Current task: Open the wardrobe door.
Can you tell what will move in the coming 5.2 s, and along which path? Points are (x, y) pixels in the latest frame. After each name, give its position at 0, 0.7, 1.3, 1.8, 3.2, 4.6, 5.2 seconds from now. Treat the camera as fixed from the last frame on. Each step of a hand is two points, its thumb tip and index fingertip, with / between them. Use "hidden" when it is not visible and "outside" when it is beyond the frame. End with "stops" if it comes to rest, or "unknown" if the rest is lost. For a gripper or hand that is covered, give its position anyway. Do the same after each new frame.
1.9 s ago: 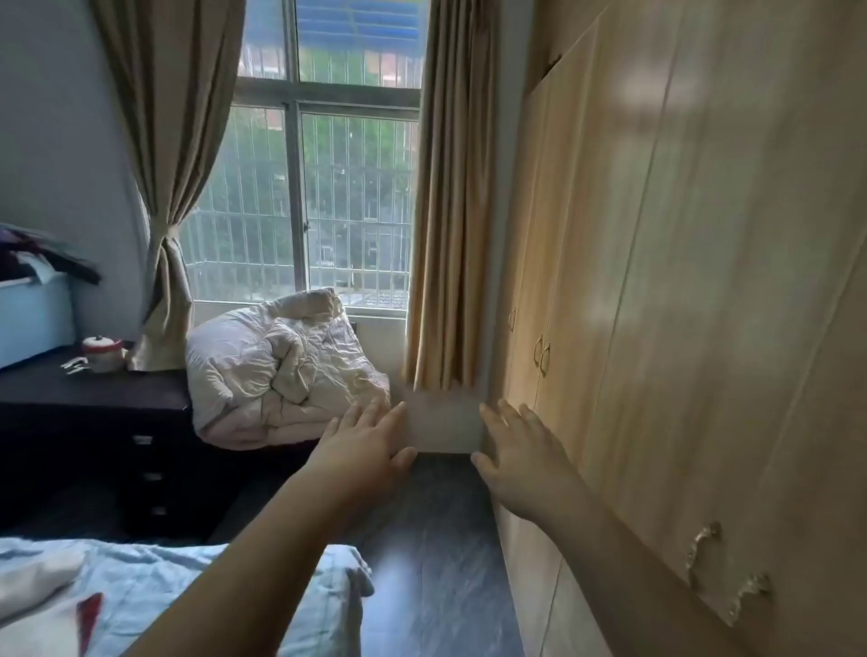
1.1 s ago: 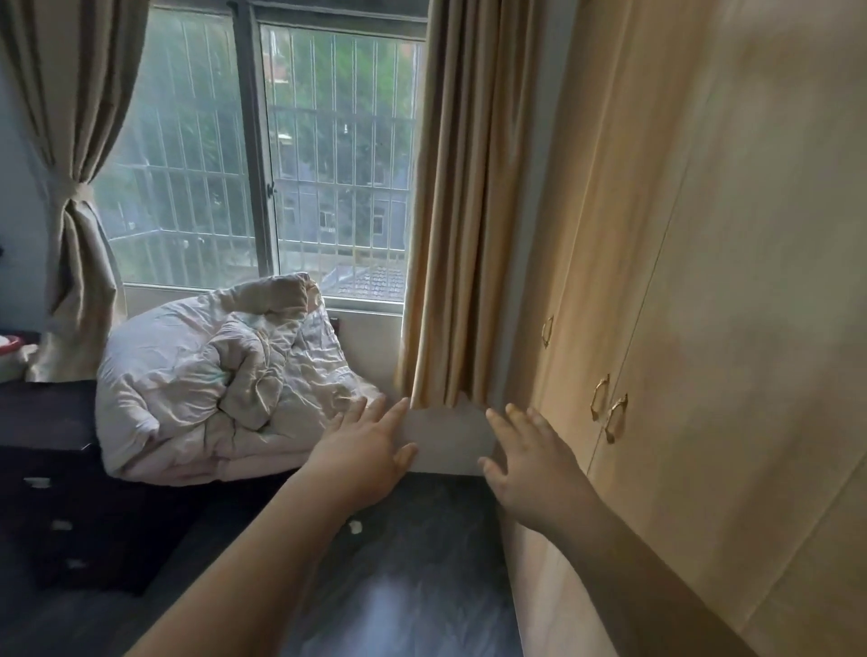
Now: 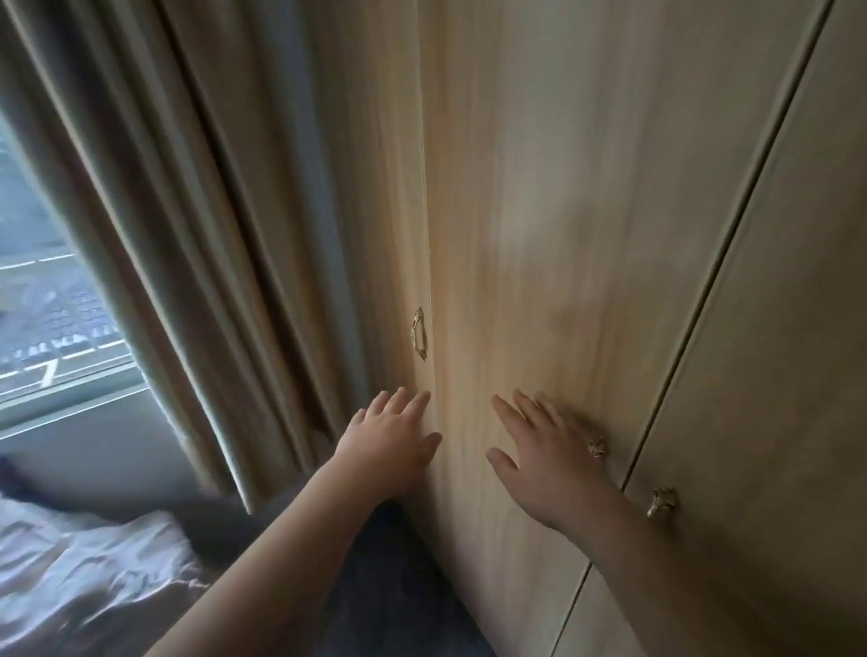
right wooden wardrobe door: (772, 393) (772, 393) outside outside outside stops
left wooden wardrobe door: (569, 271) (569, 271) (569, 271) (569, 271) (569, 271) (454, 330) (422, 316)
left hand: (439, 430)/(427, 383) (511, 482)/(541, 432) (539, 521)/(570, 477) outside/(585, 648) outside (329, 552)/(341, 509) (201, 470)/(230, 420)
right hand: (489, 441)/(496, 388) (538, 534)/(590, 493) (631, 513)/(648, 520) outside outside (281, 497)/(336, 449) (167, 432)/(188, 380)

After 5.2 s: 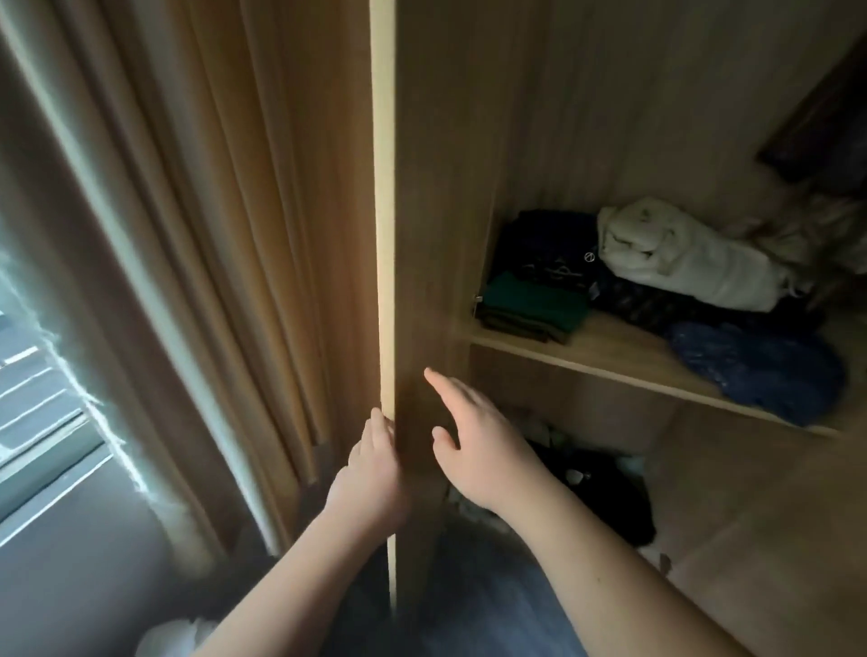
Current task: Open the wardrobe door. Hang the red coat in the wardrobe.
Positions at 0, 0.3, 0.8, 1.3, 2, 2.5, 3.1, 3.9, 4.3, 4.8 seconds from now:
left wooden wardrobe door: (433, 271) outside stops
left hand: (410, 465)/(388, 411) (531, 535)/(524, 472) outside unknown
right hand: (434, 419)/(427, 360) (618, 537)/(630, 478) outside unknown

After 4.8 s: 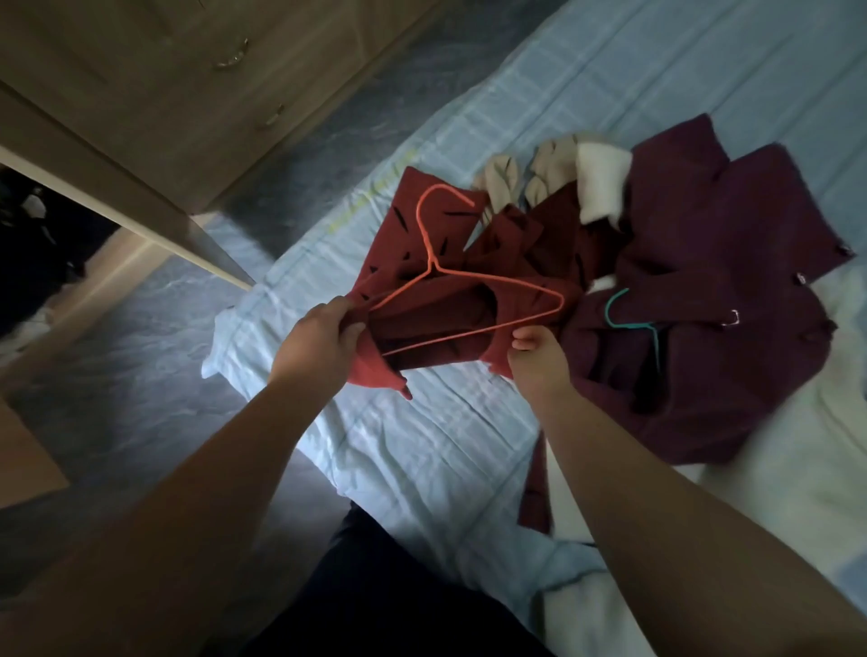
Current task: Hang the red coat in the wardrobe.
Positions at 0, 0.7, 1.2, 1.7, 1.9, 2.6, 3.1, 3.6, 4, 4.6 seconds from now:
red coat with black dashes: (454, 298) (439, 299) (467, 296) (458, 290) (453, 286) (441, 304) (173, 268) hidden hidden hidden
orange hanger: (447, 278) (425, 281) (441, 283) (461, 283) (455, 280) (461, 243) hidden hidden hidden hidden
left hand: (355, 324)/(358, 313) (345, 328)/(353, 312) (345, 318)/(361, 304) (381, 322)/(387, 307) (374, 321)/(380, 305) (318, 312)/(322, 300) unknown
right hand: (515, 353)/(515, 339) (522, 324)/(515, 331) (590, 287)/(579, 288) (474, 343)/(479, 328) (523, 331)/(513, 317) (532, 281)/(536, 255) unknown

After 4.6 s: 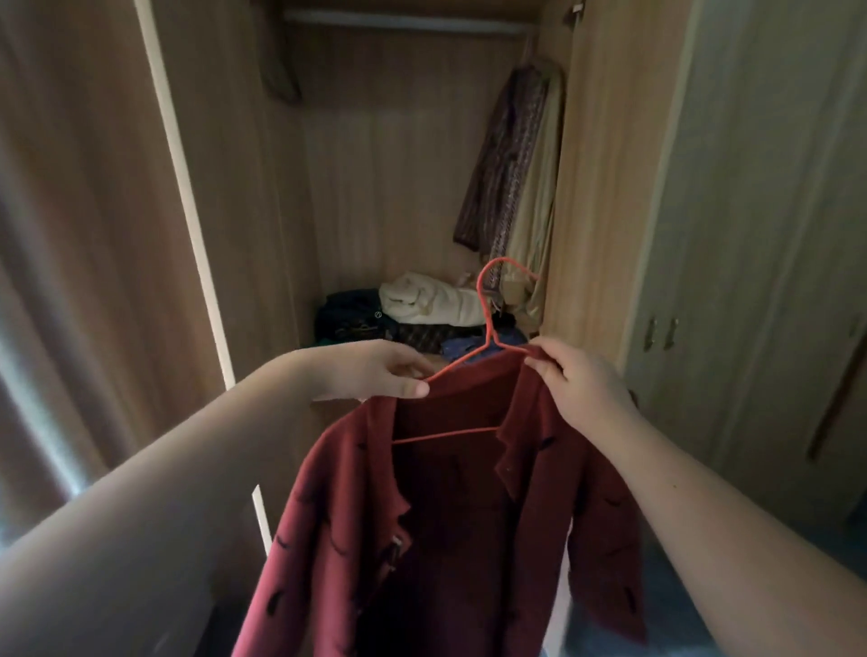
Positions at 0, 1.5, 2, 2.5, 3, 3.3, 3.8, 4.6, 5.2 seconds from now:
red coat with black dashes: (454, 515) (424, 364) (423, 342) (427, 308) (473, 259) (483, 231) (480, 166) (499, 124) (484, 160)
orange hanger: (488, 341) (421, 260) (421, 235) (419, 192) (466, 165) (469, 152) (467, 97) (488, 67) (476, 84)
left hand: (429, 392)/(437, 374) (390, 291)/(405, 279) (418, 240)/(418, 247) (422, 187)/(431, 197) (469, 182)/(477, 177) (465, 173)/(472, 159) (473, 142)/(481, 121) (500, 99)/(504, 77) (495, 130)/(499, 108)
right hand: (527, 357)/(524, 348) (466, 273)/(463, 273) (458, 256)/(459, 245) (434, 197)/(434, 224) (491, 184)/(497, 184) (500, 161)/(505, 161) (503, 103)/(508, 105) (524, 60)/(528, 64) (520, 125)/(527, 103)

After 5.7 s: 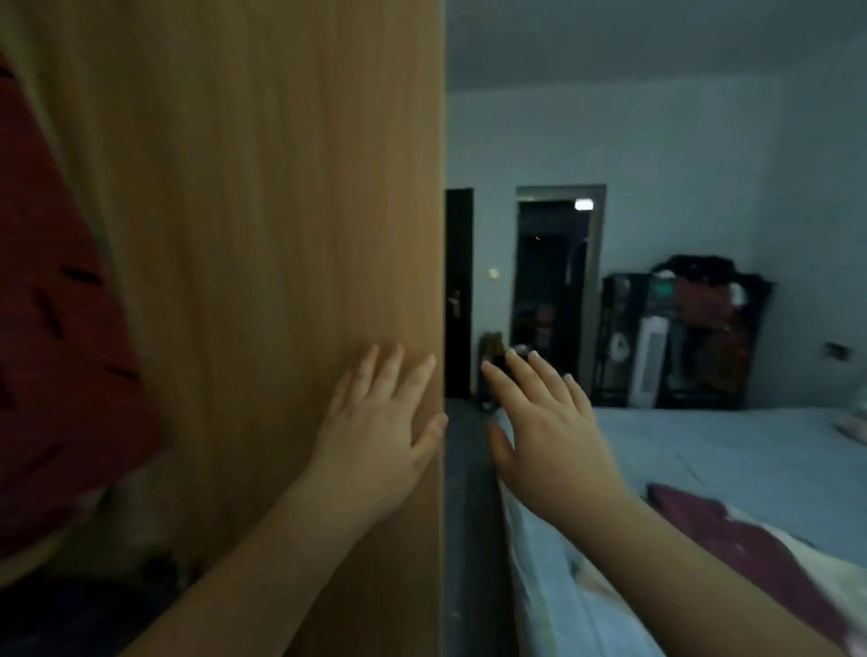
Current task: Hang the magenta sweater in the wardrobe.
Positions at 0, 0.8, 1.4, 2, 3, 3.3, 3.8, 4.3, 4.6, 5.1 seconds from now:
magenta sweater: (745, 555) (745, 555) (745, 555) (741, 545) (748, 554) (750, 550) (735, 559) (739, 547) (751, 516) (806, 471)
teal hanger: hidden (744, 595) (744, 595) (744, 595) (766, 619) (767, 620) (756, 640) (762, 621) (763, 540) (800, 382)
left hand: (445, 404)/(430, 340) (731, 575)/(702, 540) (757, 567)/(735, 557) (739, 621)/(718, 613) (741, 634)/(737, 630) (733, 613)/(730, 600) (718, 614)/(723, 610) (723, 597)/(725, 590) (728, 538)/(732, 526) (764, 397)/(761, 390)
right hand: (488, 419)/(488, 357) (814, 629)/(810, 582) (837, 608)/(826, 579) (765, 608)/(749, 598) outside/(788, 627) outside/(834, 653) outside/(782, 635) (806, 645)/(783, 627) (811, 567)/(789, 548) (846, 409)/(835, 393)

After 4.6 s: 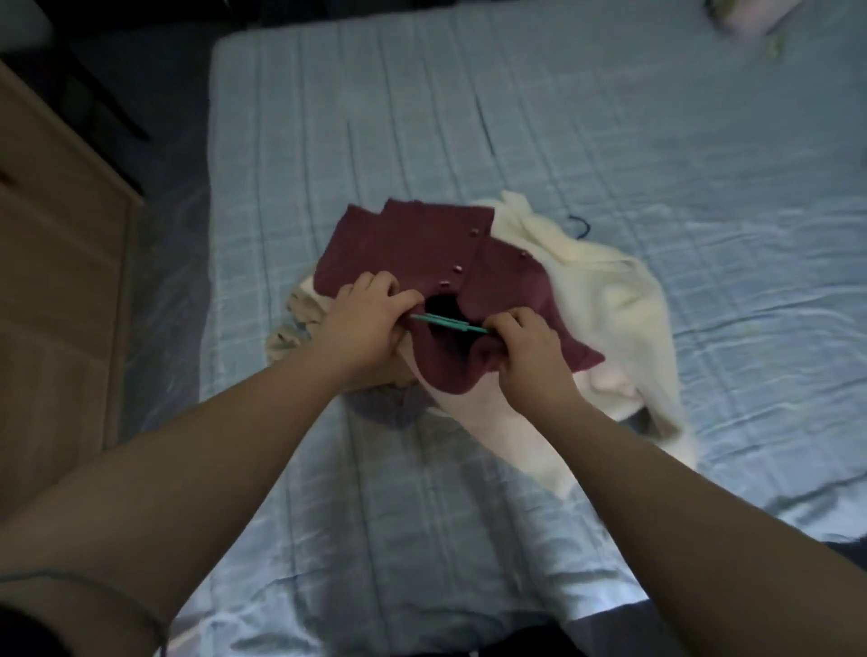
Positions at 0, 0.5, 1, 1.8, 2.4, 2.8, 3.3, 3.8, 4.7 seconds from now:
magenta sweater: (447, 278) (473, 258) outside outside hidden hidden hidden hidden hidden
teal hanger: (450, 322) outside hidden hidden hidden hidden hidden hidden hidden
left hand: (400, 326)/(415, 299) outside unknown
right hand: (503, 357)/(484, 329) outside unknown

